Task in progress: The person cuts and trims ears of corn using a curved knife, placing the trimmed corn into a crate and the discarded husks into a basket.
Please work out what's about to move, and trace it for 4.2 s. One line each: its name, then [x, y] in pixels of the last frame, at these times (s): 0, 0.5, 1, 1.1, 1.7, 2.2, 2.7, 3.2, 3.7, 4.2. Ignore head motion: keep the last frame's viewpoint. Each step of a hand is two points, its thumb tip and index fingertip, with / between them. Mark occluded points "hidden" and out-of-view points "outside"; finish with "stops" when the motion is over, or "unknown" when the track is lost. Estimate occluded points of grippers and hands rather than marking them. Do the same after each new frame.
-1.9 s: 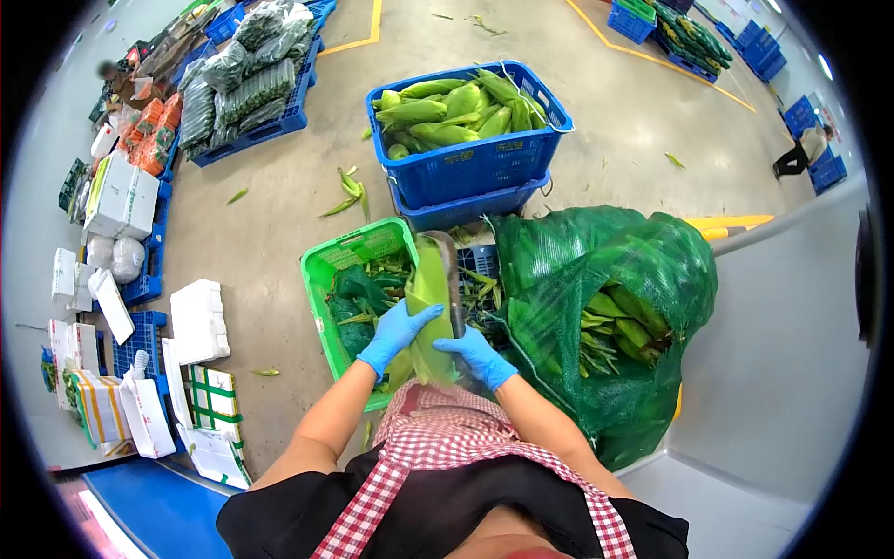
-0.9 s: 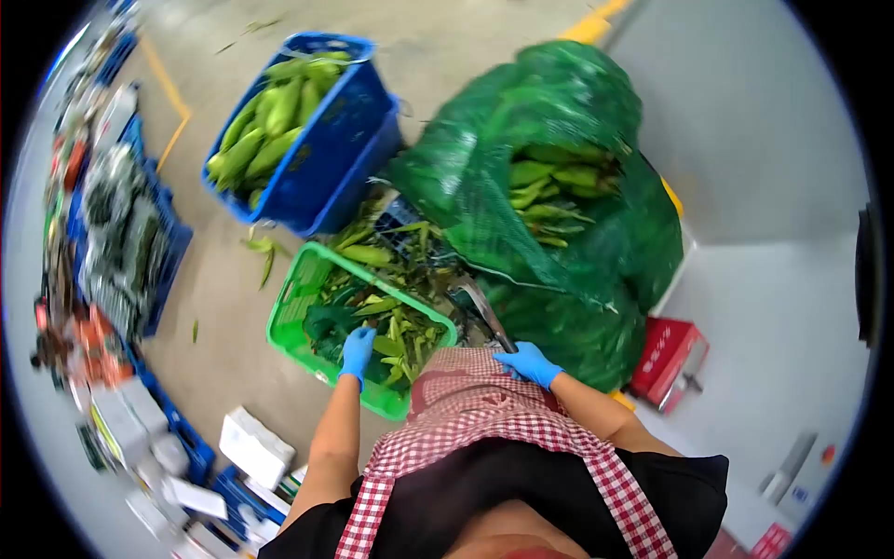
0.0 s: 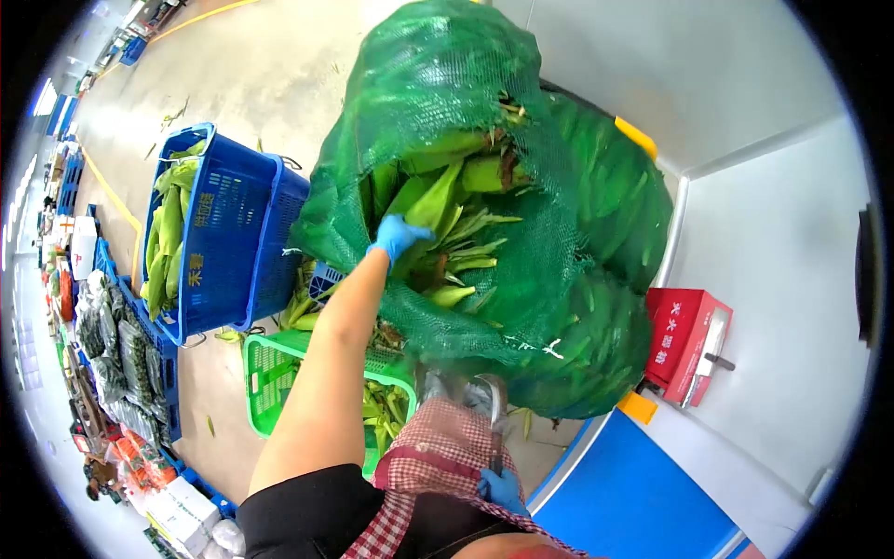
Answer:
curved knife with dark handle: [497, 430] [458, 408] [208, 455] [330, 467] [236, 484] [354, 432] [425, 418] [485, 425] [501, 433] [477, 409]
ear of corn in green husk: [432, 204] [197, 297] [227, 493] [239, 509] [205, 512] [187, 454] [173, 221] stops
ear of corn in green husk: [447, 295] [447, 295] [447, 295] [447, 295] [447, 295] [447, 295] [447, 295] [447, 295] [440, 229] [232, 323]
left hand: [430, 237]/[410, 219] [225, 359]/[225, 302] [231, 500]/[237, 489] [233, 504]/[234, 492] [204, 520]/[200, 510] [175, 468]/[174, 447] [231, 362]/[243, 362] [413, 260]/[411, 242] [430, 251]/[418, 219] [254, 312]/[261, 289]
right hand: [483, 471]/[482, 475] [467, 460]/[477, 458] [252, 491]/[252, 482] [323, 458]/[324, 446] [260, 499]/[259, 486] [391, 459]/[403, 452] [446, 449]/[459, 442] [486, 466]/[491, 467] [491, 471]/[493, 475] [486, 450]/[490, 444]

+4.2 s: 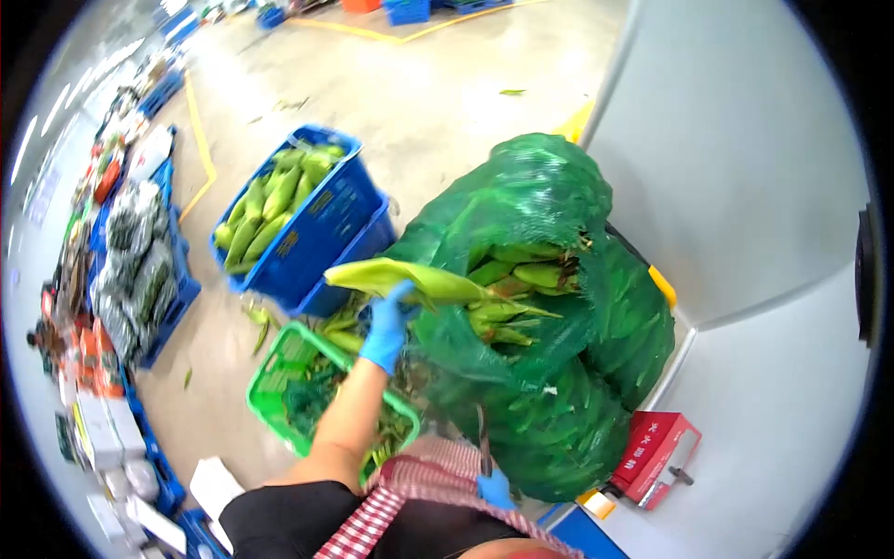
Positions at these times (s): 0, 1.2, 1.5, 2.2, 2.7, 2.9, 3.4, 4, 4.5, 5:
curved knife with dark handle: [483, 440] [257, 338] [367, 415] [443, 430] [483, 464] [488, 473] [499, 476] [490, 374] [386, 470] [296, 496]
ear of corn in green husk: [408, 281] [253, 435] [257, 459] [270, 192] stops
ear of corn in green husk: hidden hidden hidden hidden [546, 275] [546, 275] [560, 290] [348, 429] [221, 506] [209, 475]
left hand: [408, 286]/[408, 276] [255, 441]/[257, 432] [248, 445]/[257, 442] [343, 280]/[351, 284] [495, 317]/[494, 311] [536, 301]/[533, 274] [539, 296]/[545, 269] [342, 436]/[346, 435] [234, 531]/[229, 502] [216, 480]/[205, 465]
right hand: [479, 474]/[481, 473] [232, 405]/[236, 402] [384, 434]/[393, 428] [449, 462]/[459, 463] [472, 493]/[473, 498] [473, 500]/[472, 505] [483, 500]/[484, 498] [484, 436]/[492, 432] [403, 494]/[410, 490] [316, 513]/[323, 507]

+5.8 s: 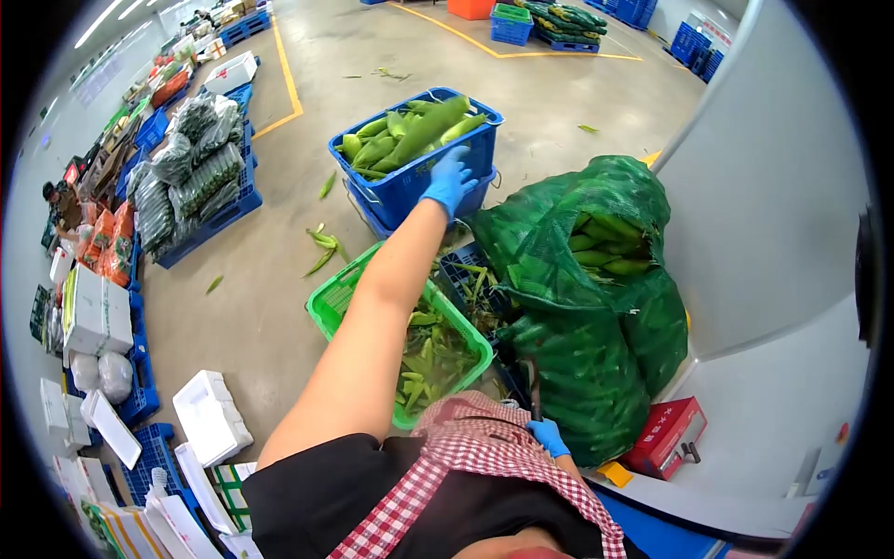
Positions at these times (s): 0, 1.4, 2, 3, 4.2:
curved knife with dark handle: [535, 393] [510, 401] [480, 402] [370, 517] hidden
thin metal hook with T-handle: [691, 453] [691, 453] [694, 444] [709, 406] [283, 292]
left hand: [464, 154]/[467, 158] [513, 412]/[513, 418] [479, 432]/[479, 436] [388, 523]/[391, 524] [240, 486]/[240, 490]
right hand: [530, 423]/[531, 426] [680, 418]/[679, 415] [698, 449]/[697, 451] [705, 396]/[707, 402] [274, 298]/[285, 302]

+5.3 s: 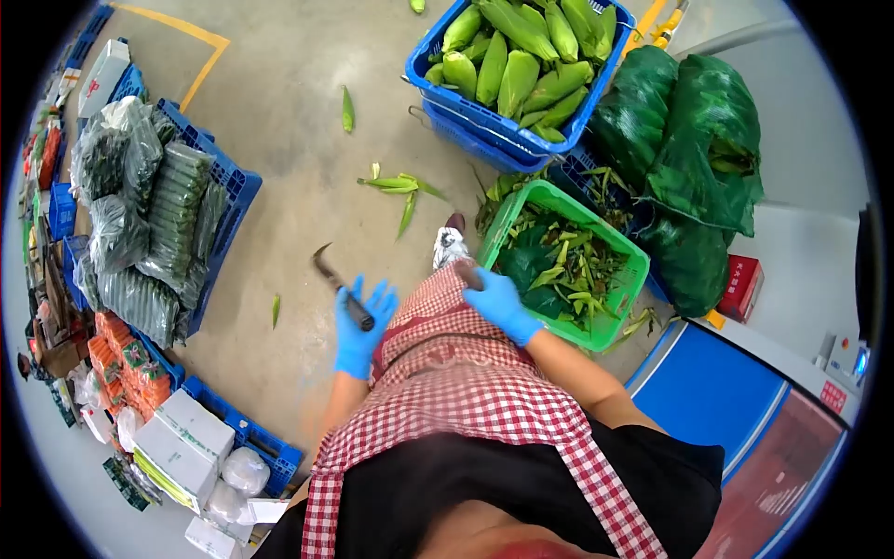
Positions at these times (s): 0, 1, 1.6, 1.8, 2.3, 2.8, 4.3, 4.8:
curved knife with dark handle: [339, 286] [363, 207] [365, 206] [360, 213] [368, 210] [371, 215] [365, 212] [357, 216]
thin metal hook with T-handle: [462, 275] [366, 204] [358, 193] [351, 193] [361, 193] [367, 199] [370, 210] [351, 203]
ear of corn in green husk: hidden [511, 190] [454, 195] [415, 170] [492, 51] [500, 35] stops
ear of corn in pale green husk: hidden hidden hidden hidden hidden hidden [498, 187] [433, 176]
left hand: [344, 291]/[361, 280] [381, 212]/[383, 214] [383, 212]/[384, 213] [381, 217]/[382, 219] [387, 216]/[387, 222] [390, 222]/[391, 226] [380, 218]/[383, 221] [377, 219]/[379, 220]
right hand: [469, 291]/[468, 277] [494, 190]/[500, 196] [454, 193]/[454, 199] [432, 176]/[432, 177] [465, 61]/[484, 66] [474, 80]/[487, 91] [474, 190]/[474, 181] [442, 162]/[448, 164]

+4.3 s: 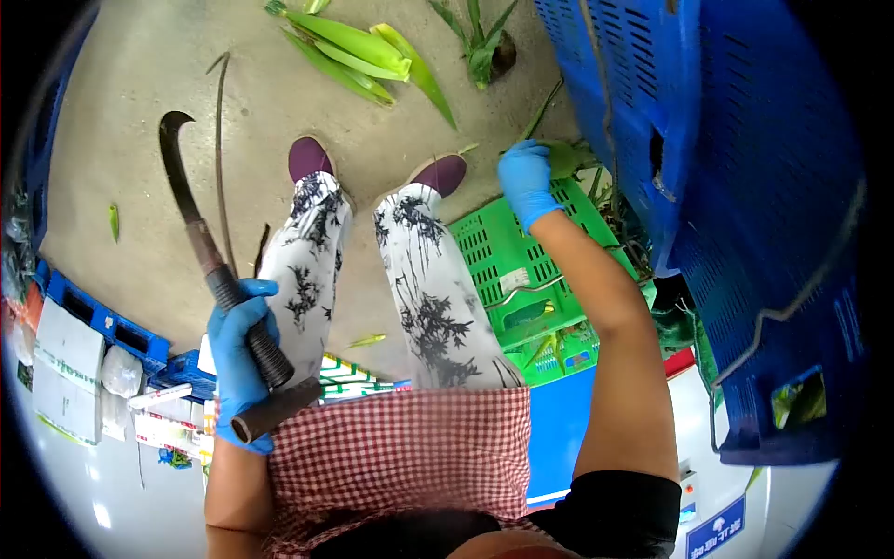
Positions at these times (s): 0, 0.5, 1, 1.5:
curved knife with dark handle: [207, 249] [182, 279] hidden hidden
thin metal hook with T-handle: [226, 231] [164, 242] hidden hidden
ear of corn in pale green husk: [559, 158] [489, 129] hidden hidden
left hand: [253, 301]/[266, 287] [244, 318]/[252, 308] unknown
right hand: [524, 157]/[537, 140] [580, 241]/[574, 214] unknown

